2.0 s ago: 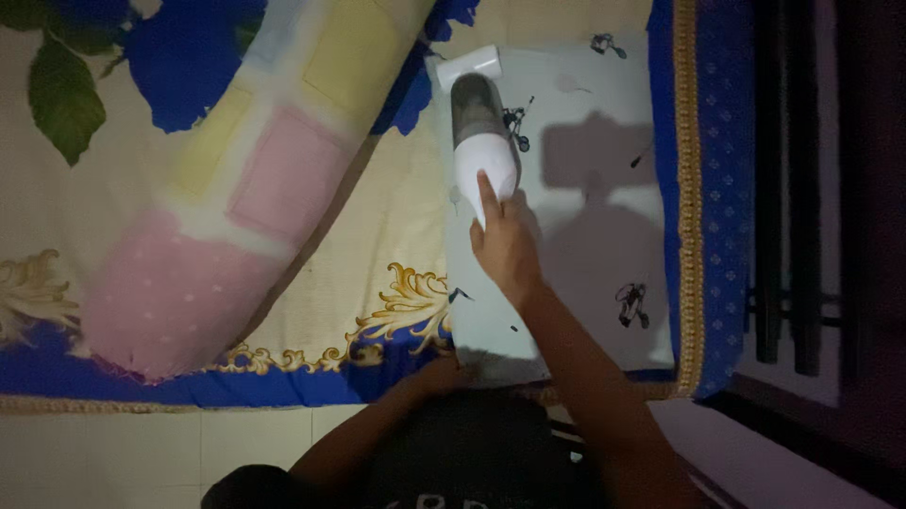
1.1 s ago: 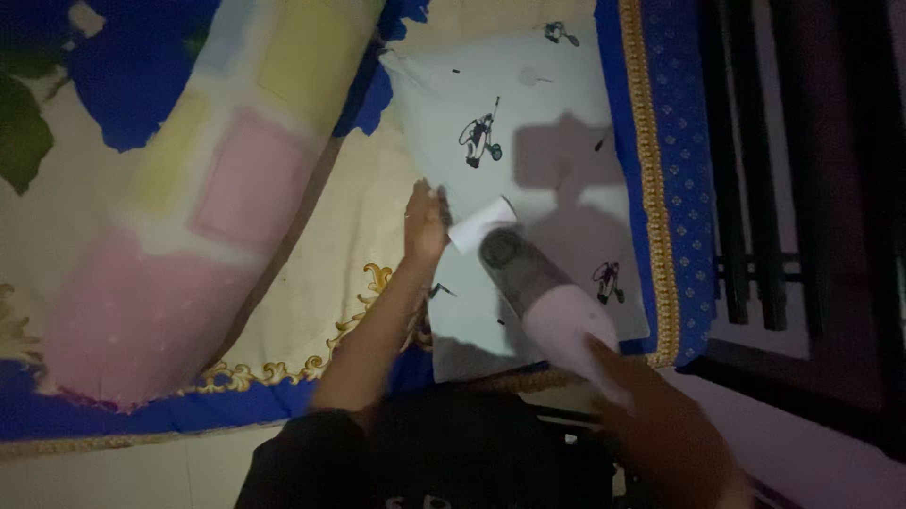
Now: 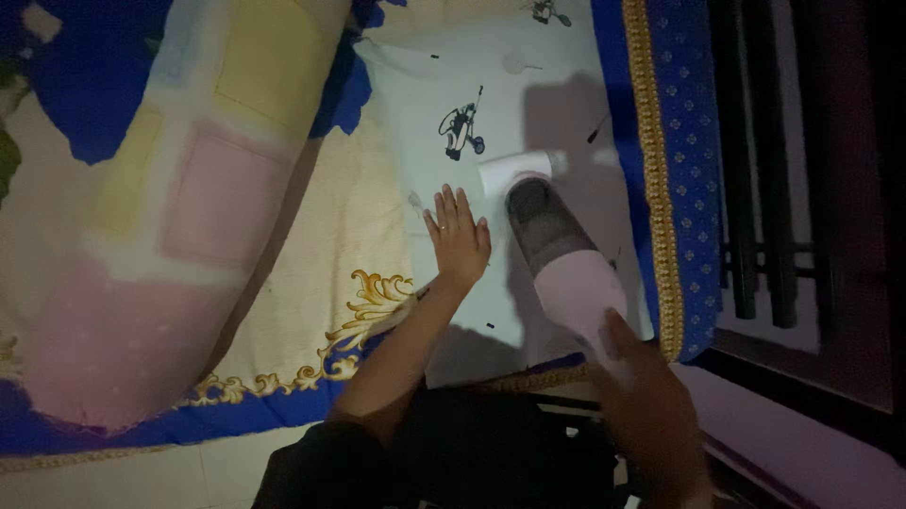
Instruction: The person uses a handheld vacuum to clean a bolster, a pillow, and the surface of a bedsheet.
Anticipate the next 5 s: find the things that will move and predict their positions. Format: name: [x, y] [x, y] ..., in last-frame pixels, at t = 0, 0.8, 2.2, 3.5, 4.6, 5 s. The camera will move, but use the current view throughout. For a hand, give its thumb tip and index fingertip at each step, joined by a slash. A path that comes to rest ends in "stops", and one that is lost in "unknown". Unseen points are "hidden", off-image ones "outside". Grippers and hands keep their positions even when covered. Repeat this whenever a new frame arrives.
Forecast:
white and grey handheld vacuum: [565, 264] [491, 144] [414, 158] [442, 251] [540, 280] [579, 283]
left hand: [482, 220]/[458, 190] [481, 240]/[469, 206] [444, 255]/[414, 232] [434, 287]/[424, 267] [432, 292]/[432, 290] [438, 297]/[439, 294]
right hand: [607, 363]/[605, 322] [501, 240]/[521, 185] [423, 248]/[428, 185] [458, 337]/[456, 277] [609, 306]/[602, 266] [668, 286]/[648, 267]

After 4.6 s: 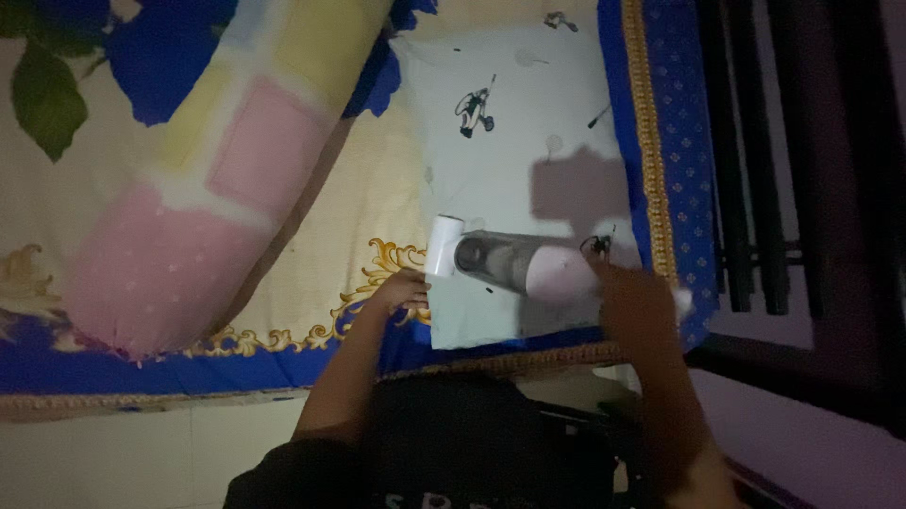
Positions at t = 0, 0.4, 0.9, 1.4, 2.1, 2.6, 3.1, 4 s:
white and grey handheld vacuum: [534, 269] [571, 273] [592, 293] [544, 297] [657, 328] [562, 275] [499, 174] [499, 217]
pale pillow with golf print: [518, 184] [512, 181] [506, 177] [456, 191] [473, 163] stops
left hand: [430, 287]/[430, 285] [436, 292]/[437, 290] [419, 280]/[419, 280] [319, 261]/[327, 269] [418, 233]/[404, 204] [455, 262]/[416, 199] [456, 265]/[414, 195] [439, 221]/[413, 180]
right hand: [599, 293]/[593, 255] [656, 275]/[637, 257] [673, 298]/[653, 261] [629, 293]/[601, 259] [761, 366]/[745, 322] [623, 374]/[632, 341] [498, 258]/[511, 210] [498, 309]/[507, 254]

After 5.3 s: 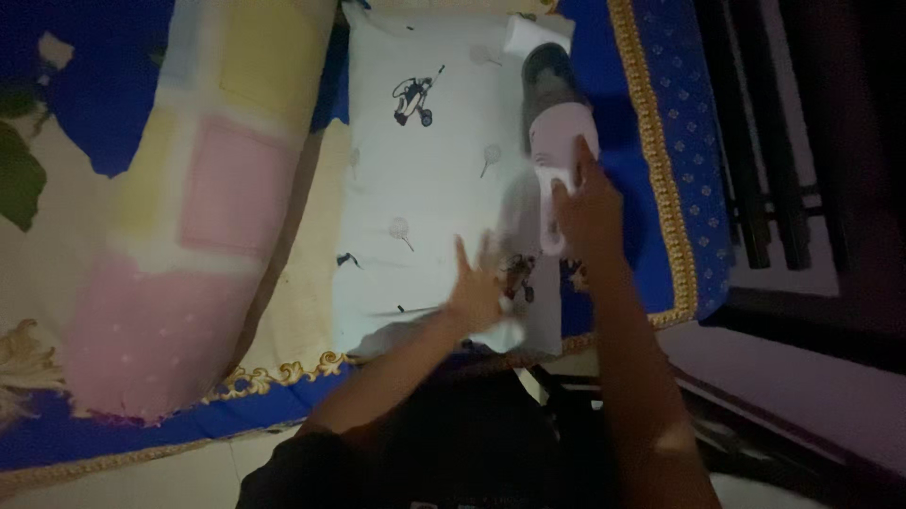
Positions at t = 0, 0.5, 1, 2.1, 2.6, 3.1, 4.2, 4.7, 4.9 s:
white and grey handheld vacuum: [558, 116] [616, 266] [845, 281] [490, 297] [386, 196] [439, 257] [513, 248] [444, 131] [478, 181]
pale pillow with golf print: [453, 181] [442, 184] [455, 94] [462, 184] [435, 203] [437, 198] [443, 192] stops
left hand: [514, 312]/[519, 265] [491, 310]/[501, 279] [458, 253]/[437, 224] [462, 354]/[464, 339] [405, 278]/[399, 274] [381, 266]/[390, 272] [456, 263]/[433, 233] stops
right hand: [559, 187]/[583, 141] [655, 338]/[669, 290] [813, 435]/[890, 374] [524, 395]/[517, 337] [423, 280]/[407, 231] [493, 342]/[470, 290] [556, 326]/[554, 278] [480, 209]/[478, 158] [523, 256]/[522, 208]

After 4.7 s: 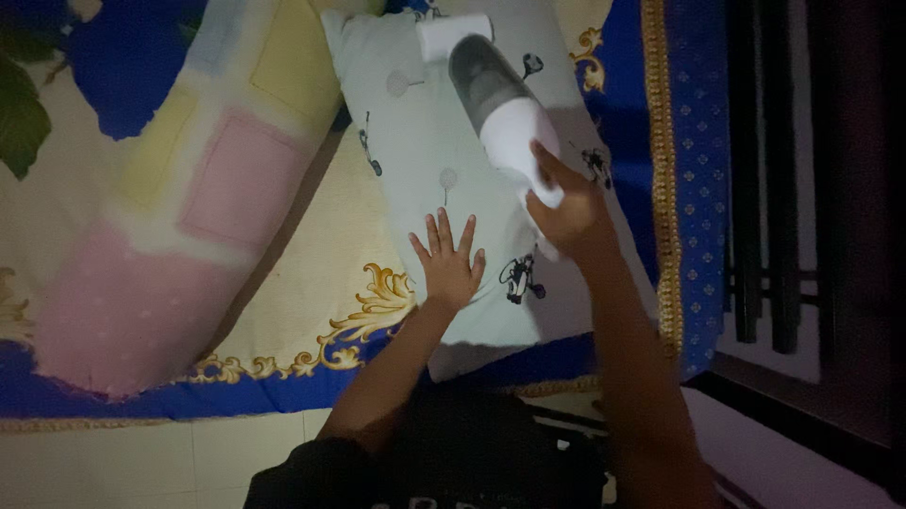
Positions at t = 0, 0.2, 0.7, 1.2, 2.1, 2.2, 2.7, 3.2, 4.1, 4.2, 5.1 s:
white and grey handheld vacuum: [508, 113] [531, 172] [638, 269] [590, 94] [667, 344] [632, 338] [553, 232] [575, 132] [523, 143] [517, 142] [463, 182]
pale pillow with golf print: [490, 184] [490, 184] [490, 184] [490, 184] [368, 95] [310, 83] [282, 138] stops
left hand: [480, 251]/[469, 216] [481, 247]/[466, 212] [507, 209]/[485, 174] [511, 223]/[502, 183] [330, 136]/[290, 106] [269, 142]/[231, 117] [433, 270]/[401, 240] [510, 330]/[506, 291] [520, 302]/[504, 261] [505, 287]/[484, 249] [447, 269]/[429, 237]
right hand: [529, 200]/[538, 147] [565, 256]/[571, 206] [689, 359]/[698, 307] [602, 168]/[625, 121] [685, 435]/[704, 410] [651, 426]/[671, 403] [547, 302]/[561, 264] [572, 201]/[588, 160] [538, 218]/[540, 173] [539, 218]/[537, 173] [494, 253]/[480, 208]

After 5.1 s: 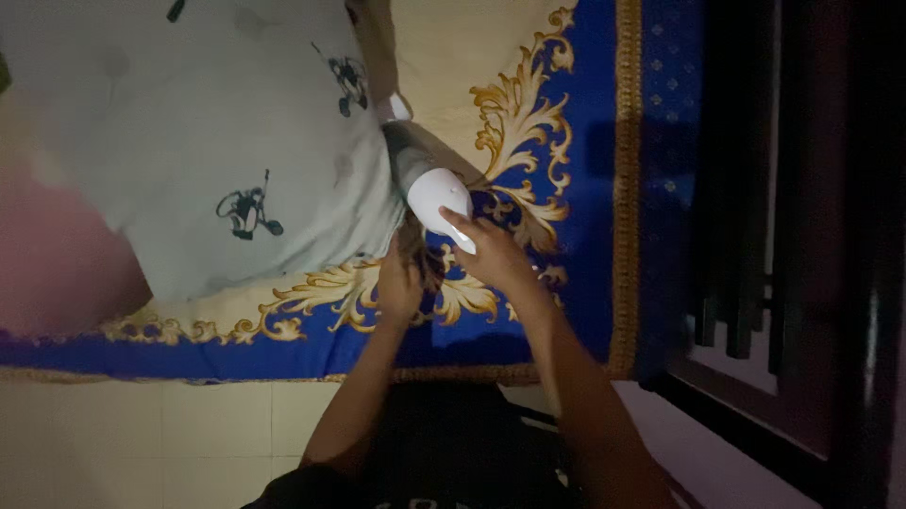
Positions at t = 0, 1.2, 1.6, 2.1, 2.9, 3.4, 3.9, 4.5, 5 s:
white and grey handheld vacuum: [429, 180] [627, 319] [572, 253] [572, 199] [598, 231] [490, 251] [630, 266] [522, 289] [671, 338]
left hand: [412, 264]/[394, 231] [505, 256]/[493, 221] [510, 262]/[498, 225] [504, 309]/[509, 277] [426, 286]/[413, 256] [392, 270]/[376, 251] [437, 274]/[426, 247] [441, 253]/[433, 229] [524, 280]/[514, 245]
right hand: [459, 255]/[446, 209] [666, 400]/[657, 357] [580, 337]/[587, 296] [608, 262]/[613, 217] [675, 244]/[661, 206] [563, 242]/[535, 215] [699, 279]/[689, 250] [613, 261]/[611, 242] [709, 407]/[714, 399]

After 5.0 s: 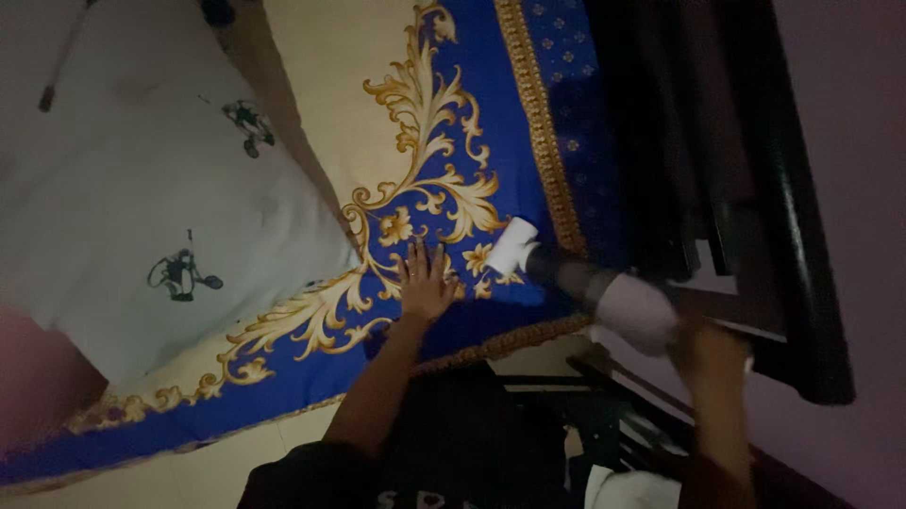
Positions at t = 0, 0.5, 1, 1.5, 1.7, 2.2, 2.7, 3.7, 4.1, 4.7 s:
white and grey handheld vacuum: [604, 296] [516, 223] [528, 196] [604, 274] [602, 216] [559, 121] [605, 249] [416, 225] [271, 111] [230, 63]
left hand: [453, 276]/[434, 243] [465, 273]/[434, 235] [471, 272]/[440, 232] [527, 262]/[516, 219] [531, 255]/[523, 215] [536, 280]/[534, 244] [539, 321]/[536, 285] [342, 214]/[316, 190] [341, 189]/[309, 164] [322, 156]/[283, 133]
right hand: [652, 354]/[656, 345] [520, 289]/[534, 242] [538, 257]/[549, 206] [606, 317]/[628, 281] [596, 271]/[622, 233] [561, 184]/[587, 130] [614, 300]/[636, 253] [449, 294]/[441, 243] [298, 181]/[286, 125] [251, 140]/[242, 78]

